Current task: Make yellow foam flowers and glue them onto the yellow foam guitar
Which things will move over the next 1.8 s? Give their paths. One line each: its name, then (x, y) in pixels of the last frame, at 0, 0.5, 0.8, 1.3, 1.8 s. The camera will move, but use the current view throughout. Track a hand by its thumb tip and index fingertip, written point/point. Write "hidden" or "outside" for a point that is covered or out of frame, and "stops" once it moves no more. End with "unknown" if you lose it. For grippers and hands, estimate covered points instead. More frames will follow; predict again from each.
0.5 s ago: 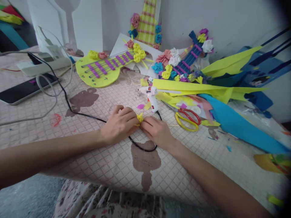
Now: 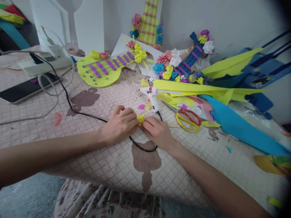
thin wooden stick: (167, 127) (168, 127) (170, 123) (174, 117) (177, 112)
right hand: (144, 126)/(144, 129) (143, 126)/(144, 127) (144, 126)/(144, 129) (150, 128)/(150, 131) (183, 119)/(184, 121)

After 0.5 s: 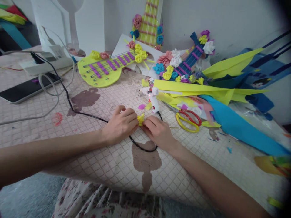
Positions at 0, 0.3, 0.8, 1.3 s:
thin wooden stick: (168, 127) (171, 123) (174, 117) (177, 112)
right hand: (144, 126)/(144, 127) (144, 126)/(144, 129) (150, 128)/(150, 131) (183, 119)/(184, 121)

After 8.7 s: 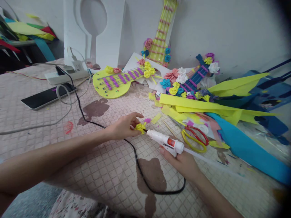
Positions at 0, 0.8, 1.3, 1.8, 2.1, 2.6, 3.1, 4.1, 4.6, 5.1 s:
yellow foam flower: (141, 128) (140, 129) (140, 129) (140, 129) (140, 129) (139, 129) (137, 132) (136, 136) (139, 138) (147, 142)
white hot glue gun: (166, 143) (167, 144) (165, 145) (172, 144) (169, 146) (179, 135) (182, 131) (161, 112) (163, 115) (163, 115)
left hand: (141, 133)/(144, 120) (141, 134)/(143, 121) (140, 134)/(143, 121) (140, 134)/(143, 121) (140, 134)/(144, 121) (138, 135)/(146, 122) (136, 138)/(145, 124) (135, 142)/(145, 127) (137, 144)/(147, 130) (145, 147)/(158, 132)
right hand: (163, 148)/(163, 149) (163, 150)/(162, 149) (162, 151)/(163, 152) (167, 150)/(165, 149) (165, 152)/(165, 152) (173, 139)/(174, 144) (175, 134)/(176, 133) (158, 115)/(159, 115) (174, 127)/(175, 121) (162, 144)/(160, 144)

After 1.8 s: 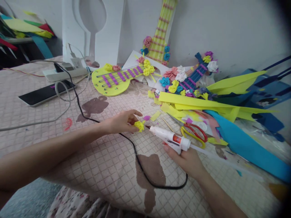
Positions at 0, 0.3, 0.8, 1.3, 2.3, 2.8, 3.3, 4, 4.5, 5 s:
yellow foam flower: (140, 126) (140, 126) (139, 125) (136, 128) (136, 132) (138, 134) (146, 138) (141, 136) (142, 139) (143, 140)
white hot glue gun: (171, 139) (168, 141) (178, 130) (181, 127) (161, 109) (163, 111) stops
thin wooden stick: (167, 124) (167, 124) (167, 124) (167, 124) (167, 124) (167, 124) (167, 124) (182, 130) (156, 135) (150, 136)
left hand: (139, 130)/(143, 118) (140, 130)/(143, 118) (138, 130)/(145, 118) (135, 134)/(144, 121) (134, 137)/(144, 123) (136, 140)/(147, 127) (144, 142)/(157, 128) (139, 141)/(152, 127) (139, 143)/(153, 131) (140, 143)/(151, 132)
right hand: (166, 145)/(165, 145) (164, 147)/(164, 148) (172, 135)/(174, 140) (174, 131)/(175, 130) (157, 112)/(158, 112) (173, 124)/(174, 118) (161, 140)/(159, 139) (186, 135)/(187, 136) (157, 144)/(156, 144) (154, 143)/(155, 146)

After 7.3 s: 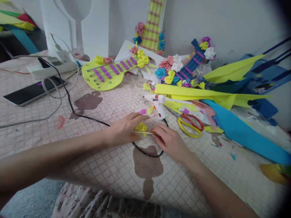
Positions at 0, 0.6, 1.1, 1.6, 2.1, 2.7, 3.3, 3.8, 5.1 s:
yellow foam flower: (141, 128) (145, 129) (144, 133) (143, 127) (143, 128) (142, 127) (143, 128) stops
thin wooden stick: (146, 133) (148, 133) (148, 133) (147, 133) (147, 134) (147, 134) (147, 135) (143, 136) (178, 141)
left hand: (138, 135)/(150, 119) (145, 137)/(149, 125) (142, 132)/(148, 130) (139, 133)/(143, 129) (139, 132)/(140, 132) (140, 133)/(138, 132) (139, 132)/(138, 134) (141, 134)/(138, 136) (141, 134)/(139, 135)
right hand: (155, 135)/(151, 136) (153, 134)/(149, 134) (152, 135)/(149, 135) (152, 135)/(149, 135) (151, 136)/(148, 135) (151, 137)/(149, 136) (151, 138)/(149, 138) (144, 137)/(144, 138) (145, 138)/(144, 139)

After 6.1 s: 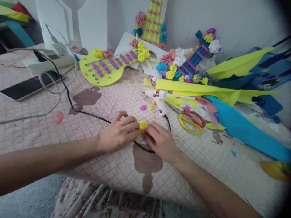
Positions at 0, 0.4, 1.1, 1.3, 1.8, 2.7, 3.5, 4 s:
yellow foam flower: (143, 125) (143, 125) (142, 126) (142, 127) (143, 126) (143, 127) (139, 121) (139, 121)
white hot glue gun: (159, 99) (159, 99) (159, 99) (159, 99) (159, 99) (159, 99) (161, 97) (167, 132)
thin wooden stick: (179, 139) (179, 138) (179, 139) (179, 138) (179, 139) (177, 127) (177, 123) (177, 121)
left hand: (140, 131)/(141, 133) (141, 131)/(139, 132) (140, 130)/(138, 131) (141, 130)/(138, 131) (140, 130)/(138, 131) (139, 129)/(139, 131) (131, 122)/(134, 126) (132, 122)/(135, 125)
right hand: (145, 133)/(144, 135) (145, 134)/(145, 136) (146, 133)/(145, 135) (145, 133)/(146, 136) (146, 133)/(145, 135) (180, 130)/(176, 129) (158, 105)/(160, 108) (164, 144)/(167, 147)

